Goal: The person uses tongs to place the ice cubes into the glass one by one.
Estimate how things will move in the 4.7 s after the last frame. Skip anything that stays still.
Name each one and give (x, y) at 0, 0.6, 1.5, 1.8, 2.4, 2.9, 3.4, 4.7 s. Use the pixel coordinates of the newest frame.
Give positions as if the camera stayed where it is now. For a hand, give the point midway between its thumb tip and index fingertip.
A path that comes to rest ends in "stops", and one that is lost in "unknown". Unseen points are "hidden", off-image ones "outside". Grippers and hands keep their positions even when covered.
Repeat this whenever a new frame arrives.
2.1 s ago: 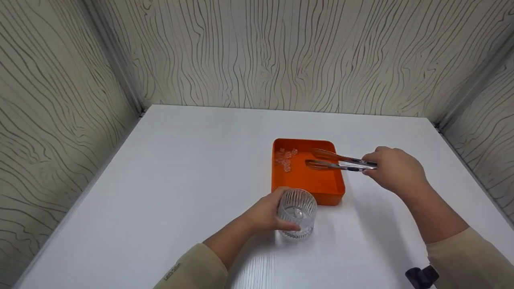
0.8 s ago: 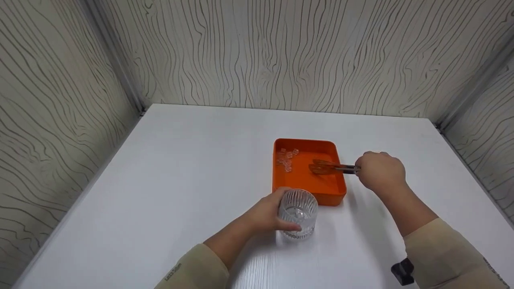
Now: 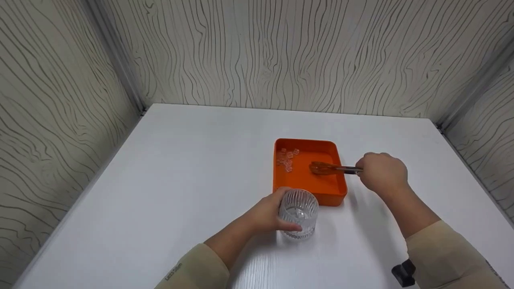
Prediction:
metal tongs: (337, 169) (338, 167) (331, 169) (332, 169) (336, 164) (337, 163) (335, 167) (334, 187)
clear ice cube: (314, 169) (310, 171) (309, 170) (309, 170) (311, 164) (309, 160) (303, 167) (300, 191)
right hand: (366, 180) (366, 179) (359, 182) (360, 181) (366, 177) (368, 176) (366, 181) (365, 197)

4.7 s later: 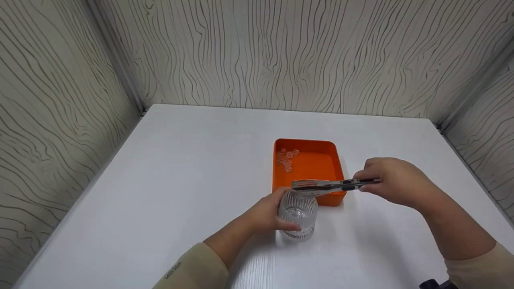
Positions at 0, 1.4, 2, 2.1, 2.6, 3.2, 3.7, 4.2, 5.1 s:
metal tongs: (333, 186) (321, 162) (314, 161) (313, 161) (309, 161) (309, 164) (309, 163) (314, 162) (314, 164)
right hand: (364, 197) (348, 177) (338, 176) (338, 177) (334, 175) (332, 177) (335, 176) (341, 175) (341, 177)

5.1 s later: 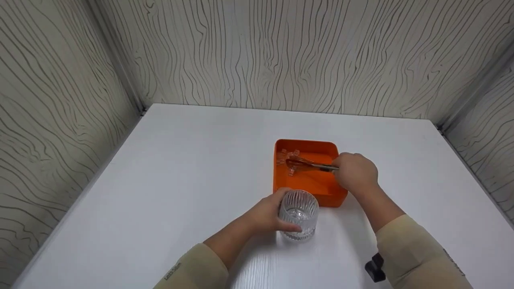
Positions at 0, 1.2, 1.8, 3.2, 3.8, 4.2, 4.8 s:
metal tongs: (315, 165) (317, 167) (321, 169) (337, 164) (331, 169) (324, 180) (319, 182)
clear ice cube: (292, 165) (293, 166) (298, 169) (301, 169) hidden hidden (296, 183)
right hand: (342, 178) (343, 184) (348, 184) (366, 177) (359, 183) (350, 189) (344, 192)

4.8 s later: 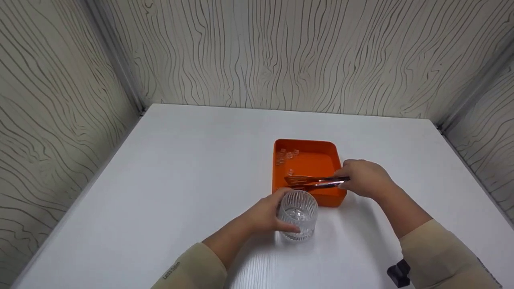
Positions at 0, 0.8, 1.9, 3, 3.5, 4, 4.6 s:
metal tongs: (318, 182) (320, 182) (327, 170) (337, 171) (331, 188) stops
clear ice cube: (295, 183) (294, 183) (299, 170) (300, 174) (295, 192) (294, 199) hidden
right hand: (343, 192) (347, 193) (354, 182) (364, 182) (358, 197) stops

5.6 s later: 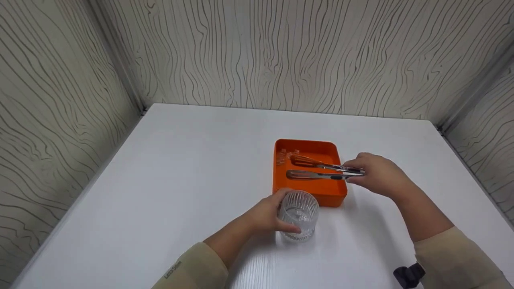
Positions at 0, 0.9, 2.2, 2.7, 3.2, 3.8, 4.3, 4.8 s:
metal tongs: (324, 170) (317, 169) (314, 174) (315, 171) (318, 168) (323, 166) (330, 165) (337, 176)
clear ice cube: (291, 172) (291, 172) (290, 172) (290, 170) (292, 167) (295, 167) (296, 169) (298, 183)
right hand: (350, 183) (342, 178) (339, 186) (342, 183) (345, 181) (350, 180) (358, 177) (365, 187)

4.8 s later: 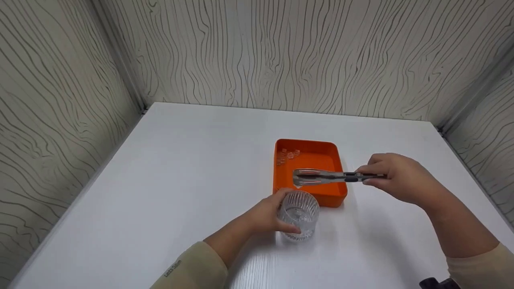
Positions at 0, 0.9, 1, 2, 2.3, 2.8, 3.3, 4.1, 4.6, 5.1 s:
metal tongs: (337, 177) (337, 188) (337, 188) (333, 169) (328, 163) (312, 161) (307, 160) (305, 160) (306, 162) (310, 163)
clear ice cube: (299, 183) (299, 195) (299, 196) hidden hidden hidden hidden hidden hidden hidden
right hand: (365, 187) (364, 196) (364, 196) (359, 183) (353, 177) (337, 174) (330, 170) (328, 169) (332, 171) (337, 174)

